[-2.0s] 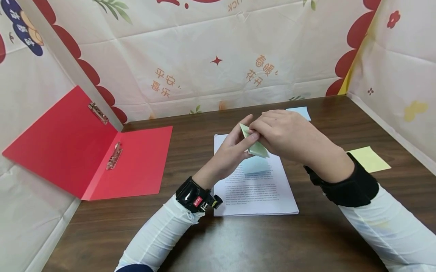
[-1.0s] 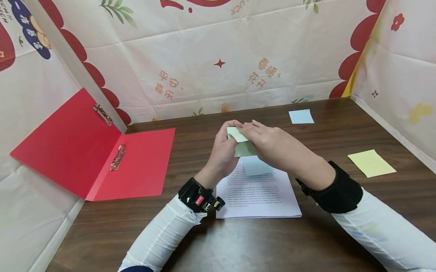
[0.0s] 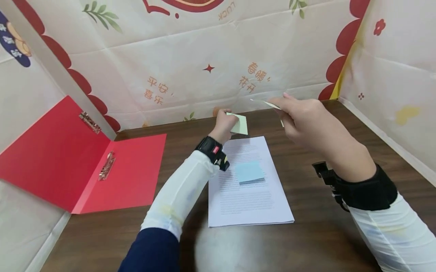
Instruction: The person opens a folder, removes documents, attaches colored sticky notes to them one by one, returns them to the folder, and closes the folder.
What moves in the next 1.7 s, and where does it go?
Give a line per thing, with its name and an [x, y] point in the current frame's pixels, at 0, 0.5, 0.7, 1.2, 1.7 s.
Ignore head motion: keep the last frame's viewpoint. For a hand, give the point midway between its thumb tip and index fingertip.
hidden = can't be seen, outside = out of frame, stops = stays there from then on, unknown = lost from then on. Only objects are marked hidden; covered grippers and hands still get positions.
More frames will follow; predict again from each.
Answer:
green sticky note pad: [238, 125] [248, 119] [246, 122] stops
green sticky note: [267, 104] [269, 105] [267, 106] [265, 108] [260, 109]
left hand: [241, 115] [248, 109] [250, 112] [255, 112] [252, 96]

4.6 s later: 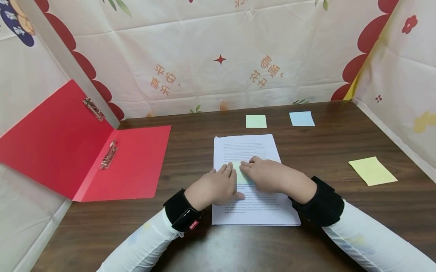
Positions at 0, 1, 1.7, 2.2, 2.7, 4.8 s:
stapled white printed document: [253, 188] [253, 188] [256, 184] [256, 182] [254, 179] [257, 183]
left hand: [246, 181] [269, 217] [268, 219] [208, 130] [148, 128] [243, 149]
right hand: [254, 174] [273, 152] [281, 143] [305, 127] [306, 129] unknown

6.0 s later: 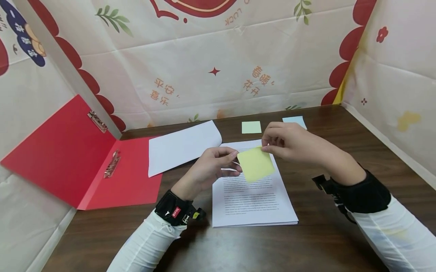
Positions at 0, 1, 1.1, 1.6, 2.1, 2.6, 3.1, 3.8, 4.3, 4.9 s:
yellow sticky note pad: [256, 165] [255, 158] [257, 154] [253, 181] [254, 181] [248, 182] [246, 185] [249, 183] [254, 182] [254, 182]
yellow sticky note: [254, 162] [232, 148] [227, 147] [226, 147] [227, 149] [227, 150] [228, 151] [230, 155] [239, 156] [234, 117]
left hand: [248, 156] [228, 143] [222, 141] [218, 140] [220, 142] [220, 142] [221, 143] [224, 146] [231, 148] [255, 192]
right hand: [271, 152] [271, 147] [272, 146] [264, 171] [267, 169] [256, 176] [249, 187] [261, 187] [258, 158] [249, 121]

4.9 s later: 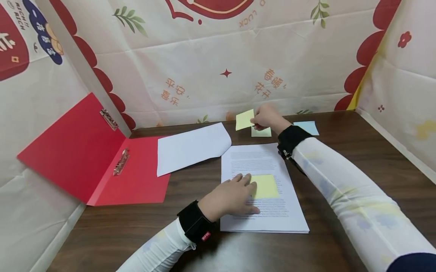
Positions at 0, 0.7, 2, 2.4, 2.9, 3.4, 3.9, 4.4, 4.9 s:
yellow sticky note: [245, 119] [237, 132] [242, 133] stops
left hand: [265, 197] [263, 197] [263, 197] [219, 152] [174, 142] [177, 144] [187, 125] [231, 147] [269, 185]
right hand: [260, 124] [255, 133] [283, 193] [284, 195] [284, 194] [283, 194] [285, 194] [286, 194] [294, 185]

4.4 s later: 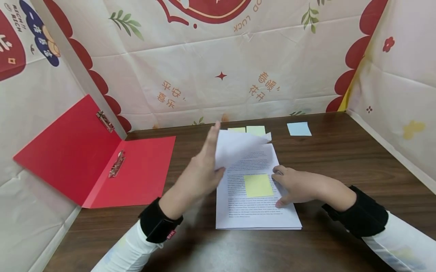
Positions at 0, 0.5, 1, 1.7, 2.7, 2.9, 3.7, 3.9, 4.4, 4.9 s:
green sticky note: hidden [234, 178] [234, 178] [234, 178] [233, 144] [234, 146] [233, 152] [239, 153] [240, 157] [241, 157]
stapled white printed document: [255, 184] [254, 184] [255, 184] [254, 185] [251, 135] [252, 138] [252, 149] [258, 151] [259, 155] [261, 155]
red folder with metal clips: [104, 166] [104, 166] [104, 166] [104, 166] [104, 166] [104, 166] [104, 166] [104, 166] [104, 167] [112, 178]
left hand: [226, 146] [263, 183] [272, 200] [223, 162] [226, 128] [228, 131] [211, 130] [180, 137] [143, 161] [156, 172]
right hand: [280, 193] [288, 183] [290, 175] [284, 177] [281, 133] [282, 135] [282, 142] [285, 144] [284, 147] [286, 147]

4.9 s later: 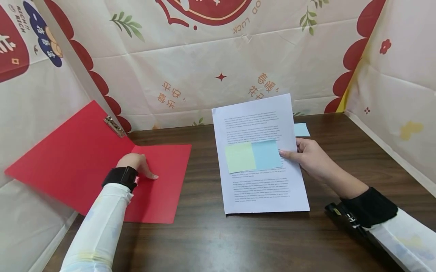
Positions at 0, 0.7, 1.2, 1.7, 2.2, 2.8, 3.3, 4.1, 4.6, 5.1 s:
green sticky note: [240, 157] [249, 157] [247, 185] [256, 192] stops
stapled white printed document: [260, 155] [269, 159] [270, 191] [278, 198] [277, 203] stops
red folder with metal clips: [112, 178] [165, 198] [212, 208] [225, 209] stops
left hand: [156, 172] [202, 191] [227, 177] [238, 179] [236, 177] [239, 171] [242, 185] [238, 201] [237, 205] [224, 199]
right hand: [285, 147] [295, 150] [288, 176] [296, 183] [306, 181] [292, 197] stops

